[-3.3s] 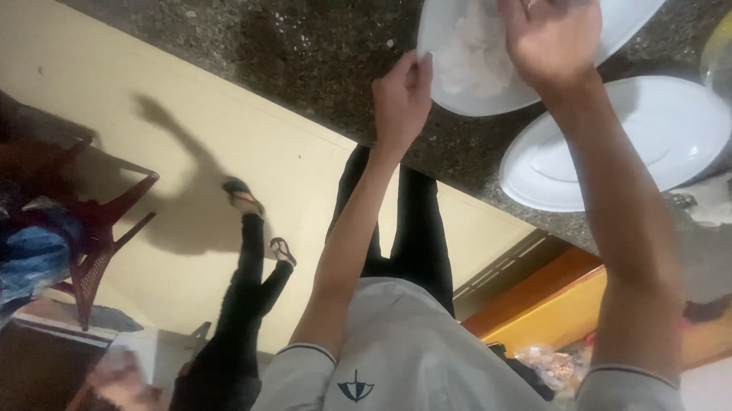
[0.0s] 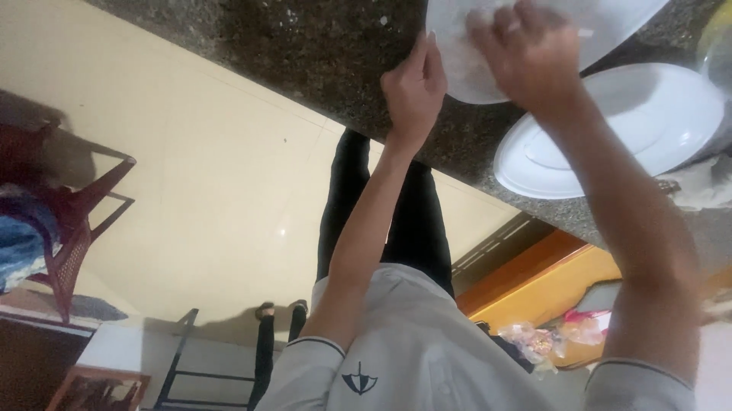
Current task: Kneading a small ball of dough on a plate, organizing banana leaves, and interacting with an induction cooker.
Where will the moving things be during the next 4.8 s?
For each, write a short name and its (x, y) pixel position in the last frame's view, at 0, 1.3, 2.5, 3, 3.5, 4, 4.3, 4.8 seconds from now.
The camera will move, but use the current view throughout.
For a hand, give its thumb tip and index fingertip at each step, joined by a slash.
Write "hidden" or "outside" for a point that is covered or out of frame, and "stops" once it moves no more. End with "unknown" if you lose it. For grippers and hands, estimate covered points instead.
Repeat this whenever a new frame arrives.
white oval plate: (538, 14) (521, 19) (525, 15) (526, 9) (519, 2) outside outside outside
white crumbly dough: (467, 59) (483, 51) stops
small clear plastic spoon: (581, 33) hidden hidden hidden hidden (535, 11) hidden hidden
left hand: (435, 46)/(435, 31) (432, 48)/(426, 32) (431, 45)/(431, 32) (430, 47)/(428, 32) (431, 50)/(430, 40) (434, 52)/(431, 36) (440, 60)/(446, 61) (446, 75)/(451, 70)
right hand: (475, 28)/(480, 21) (586, 3)/outside unknown

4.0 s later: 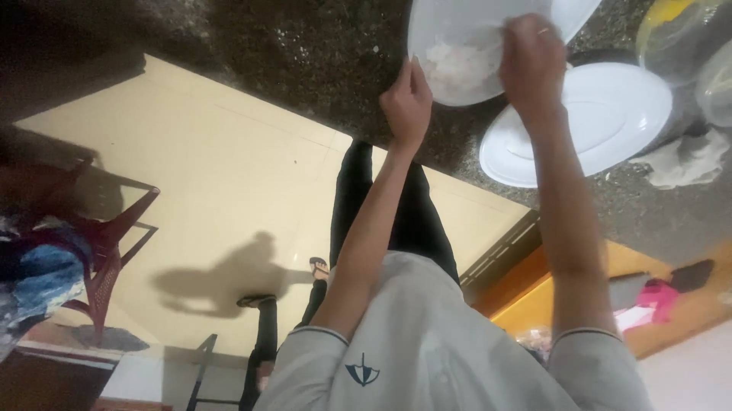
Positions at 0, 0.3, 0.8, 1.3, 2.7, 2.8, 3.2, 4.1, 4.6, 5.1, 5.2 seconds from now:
white oval plate: (486, 23) (501, 16) (479, 20) (468, 9) (472, 26) (469, 27) (485, 24) outside (484, 34) outside outside
white crumbly dough: (460, 65) (460, 65) (460, 65) (460, 65) (456, 75) (456, 75) (449, 78) (450, 67) (451, 107) (464, 69) (462, 80)
left hand: (419, 70)/(416, 58) (424, 75)/(430, 77) (432, 87)/(436, 84) (429, 84)/(436, 95) (430, 83)/(439, 95) (430, 81)/(436, 90) (431, 81)/(431, 82) (433, 82)/(440, 90) (421, 112)/(425, 121) (427, 81)/(430, 91) (431, 84)/(438, 96)
right hand: (516, 42)/(510, 39) (520, 61)/(517, 56) (502, 83)/(498, 80) (488, 63)/(486, 41) unknown

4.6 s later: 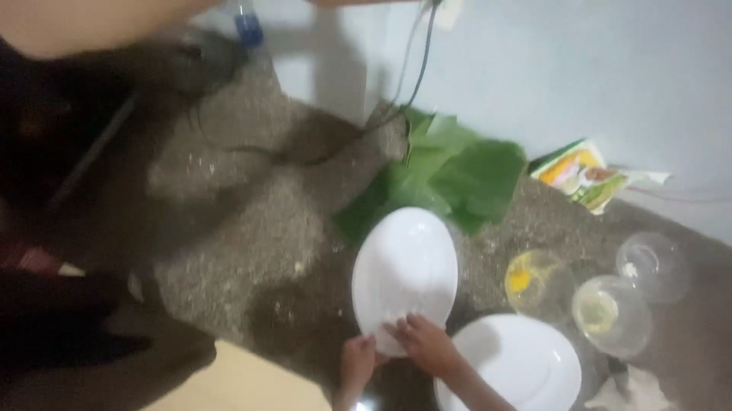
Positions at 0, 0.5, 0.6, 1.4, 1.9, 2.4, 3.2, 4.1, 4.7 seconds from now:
white oval plate: (405, 280) (396, 244) (397, 250) (400, 247) (402, 250) (403, 249) (396, 256) stops
white crumbly dough: (395, 328) (390, 300) (389, 306) (390, 300) (390, 296) (395, 294) (409, 298) (397, 296) (393, 288)
left hand: (373, 333)/(379, 341) (372, 310)/(378, 318) (372, 310)/(381, 319) (372, 312)/(376, 314) (373, 312)/(377, 313) (363, 305)/(365, 311) (411, 303)/(395, 285) (402, 295)/(398, 287) (393, 285)/(389, 288)
right hand: (402, 340)/(393, 331) (401, 306)/(397, 296) (396, 308)/(395, 301) (404, 319)/(412, 320) (412, 293)/(423, 291) (410, 290)/(418, 293) (410, 304)/(408, 308) stops

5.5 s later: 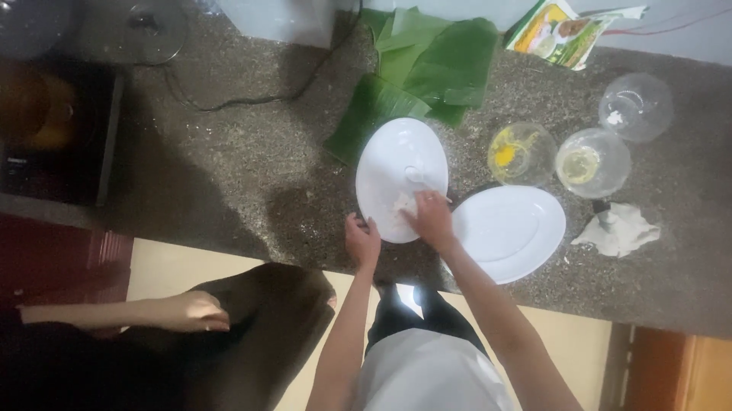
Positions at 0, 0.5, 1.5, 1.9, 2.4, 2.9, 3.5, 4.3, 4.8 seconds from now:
white crumbly dough: (403, 208) (398, 210) (402, 211) (394, 214) (389, 213) (390, 207) stops
left hand: (371, 218)/(358, 214) (379, 227)/(373, 226) (366, 213)/(363, 213) (367, 214)/(363, 211) (366, 217)/(362, 215) (377, 221)/(373, 223) (376, 220)/(374, 220) (386, 220)/(381, 216) (387, 216)/(379, 220)
right hand: (404, 207)/(416, 191) (389, 224)/(400, 193) (400, 207)/(402, 199) (395, 195)/(401, 198) (401, 199)/(403, 213) (398, 212)/(398, 195) (400, 213)/(407, 200) (401, 214)/(416, 220) (397, 223)/(413, 215)

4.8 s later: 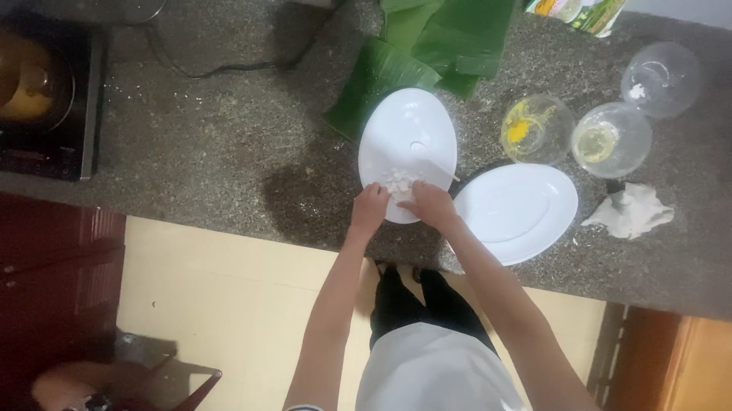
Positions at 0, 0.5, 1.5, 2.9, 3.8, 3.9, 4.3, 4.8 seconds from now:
white oval plate: (408, 154) (410, 155) (408, 153) (410, 156) (411, 177) stops
stack of green banana leaves: (448, 30) (448, 30) (448, 30) (448, 30) (448, 30) (448, 30) (450, 15) (445, 13)
left hand: (391, 195)/(382, 199) (374, 194)/(381, 199) (431, 183)/(428, 161) (379, 199)/(369, 202) (347, 141)/(346, 151) (352, 134)/(351, 148) (360, 144)/(359, 153) (368, 136)/(359, 147)
right hand: (401, 202)/(418, 195) (427, 189)/(426, 191) (428, 176)/(411, 161) (441, 200)/(433, 207) (444, 203)/(437, 205) (460, 175)/(453, 176) (474, 47)/(485, 80) (468, 28)/(486, 59)

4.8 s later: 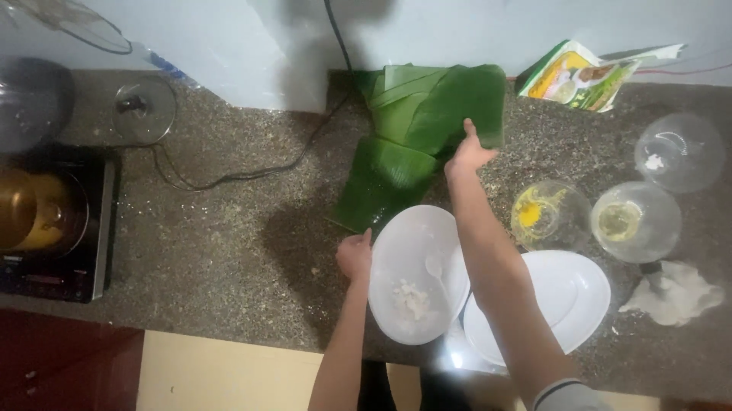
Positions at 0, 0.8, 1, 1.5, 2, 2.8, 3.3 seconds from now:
stack of green banana leaves: (437, 108) (526, 90) (567, 116) (486, 175) (458, 230) outside hidden
left hand: (371, 231)/(364, 240) (360, 217)/(346, 224) (401, 191)/(342, 177) (440, 221)/(390, 187) (433, 274)/(417, 260) (469, 304)/(465, 293) (526, 340)/(498, 323)
right hand: (462, 120)/(485, 142) (554, 116)/(543, 115) (614, 136)/(591, 135) (566, 197)/(561, 199) (529, 260)/(532, 249) outside unknown

